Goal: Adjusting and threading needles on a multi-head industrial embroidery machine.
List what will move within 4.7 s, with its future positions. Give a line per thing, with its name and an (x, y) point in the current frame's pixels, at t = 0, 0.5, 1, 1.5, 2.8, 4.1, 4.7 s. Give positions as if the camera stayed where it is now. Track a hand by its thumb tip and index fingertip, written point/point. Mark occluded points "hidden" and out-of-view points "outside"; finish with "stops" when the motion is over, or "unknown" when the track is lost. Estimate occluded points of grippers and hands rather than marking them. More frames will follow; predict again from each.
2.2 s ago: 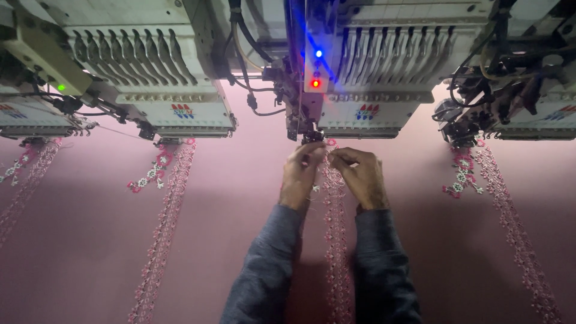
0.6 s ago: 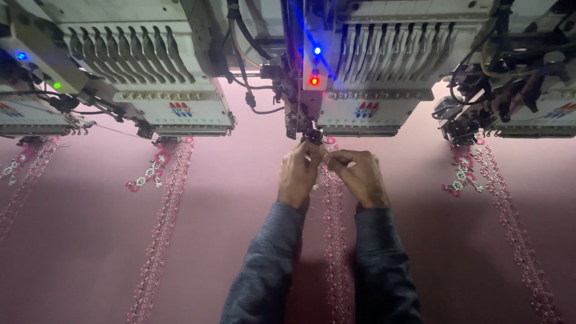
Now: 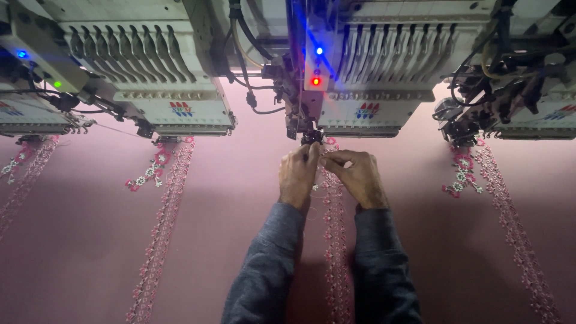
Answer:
left hand: (321, 144)/(320, 159) (305, 134)/(314, 157) (308, 146)/(312, 147) stops
right hand: (321, 162)/(321, 156) (321, 162)/(322, 155) (326, 158)/(327, 153) (330, 146)/(333, 142) stops

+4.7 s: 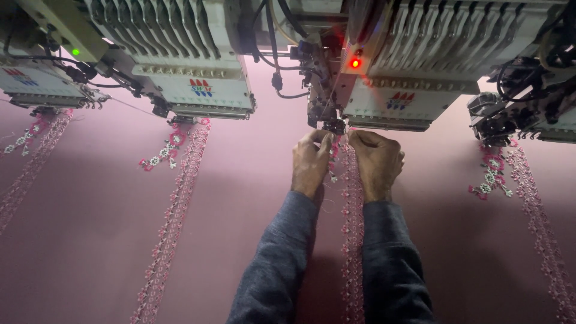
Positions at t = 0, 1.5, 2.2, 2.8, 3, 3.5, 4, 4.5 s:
left hand: (331, 138)/(335, 136) (342, 137)/(345, 123) stops

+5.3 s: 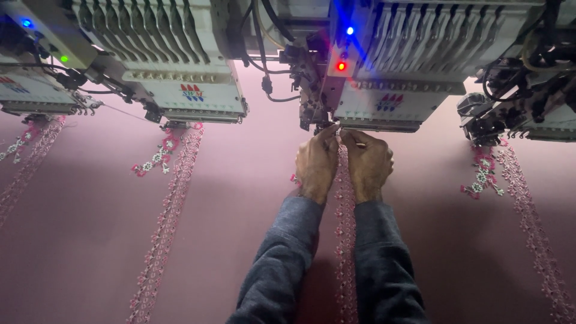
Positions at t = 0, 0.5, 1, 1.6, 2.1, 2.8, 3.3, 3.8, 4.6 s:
thin white thread: (338, 131) (338, 130) (338, 130) (336, 134) (337, 132) (332, 132) (334, 132) (329, 134) (335, 155)
left hand: (333, 139)/(338, 127) (338, 131)/(339, 126) (333, 133)/(337, 128) (333, 139)/(334, 135) (334, 137)/(336, 129) (312, 129)/(313, 128) (310, 131)/(311, 128) (315, 136)/(315, 135) (336, 163)/(339, 163)

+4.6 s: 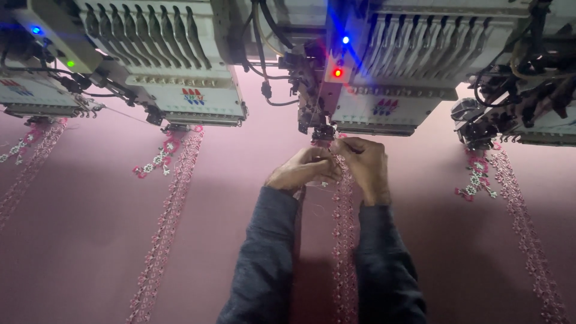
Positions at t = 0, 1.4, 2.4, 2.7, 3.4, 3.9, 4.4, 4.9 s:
thin white thread: (331, 158) (330, 158) (331, 161) (331, 160) (329, 159) (299, 193) (287, 230) (274, 260)
left hand: (332, 166)/(336, 167) (327, 153)/(333, 147) (331, 160)/(343, 158) (331, 155)/(342, 152) (321, 170)/(332, 171) (284, 208)/(301, 199) (262, 228)/(285, 218) (257, 289)/(277, 270)
right hand: (332, 143)/(335, 140) (343, 161)/(335, 151) (352, 137)/(339, 135) (353, 136)/(344, 122) (335, 151)/(328, 149) (305, 218)/(311, 192) (271, 315)/(276, 272) outside/(280, 295)

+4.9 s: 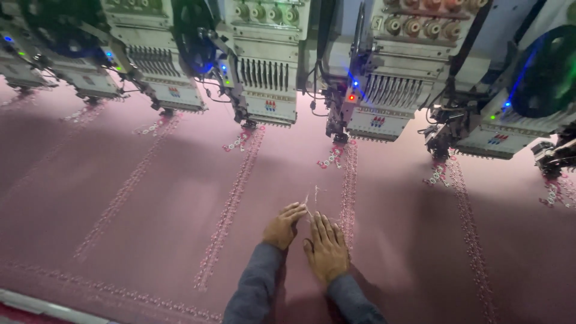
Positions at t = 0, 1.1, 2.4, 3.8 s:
thin white thread: (307, 205) (296, 233) hidden outside
left hand: (294, 222)/(308, 211) (280, 232)/(291, 217) (309, 285)/(314, 263) outside
right hand: (304, 240)/(311, 216) (291, 260)/(302, 230) (321, 275)/(317, 263) outside

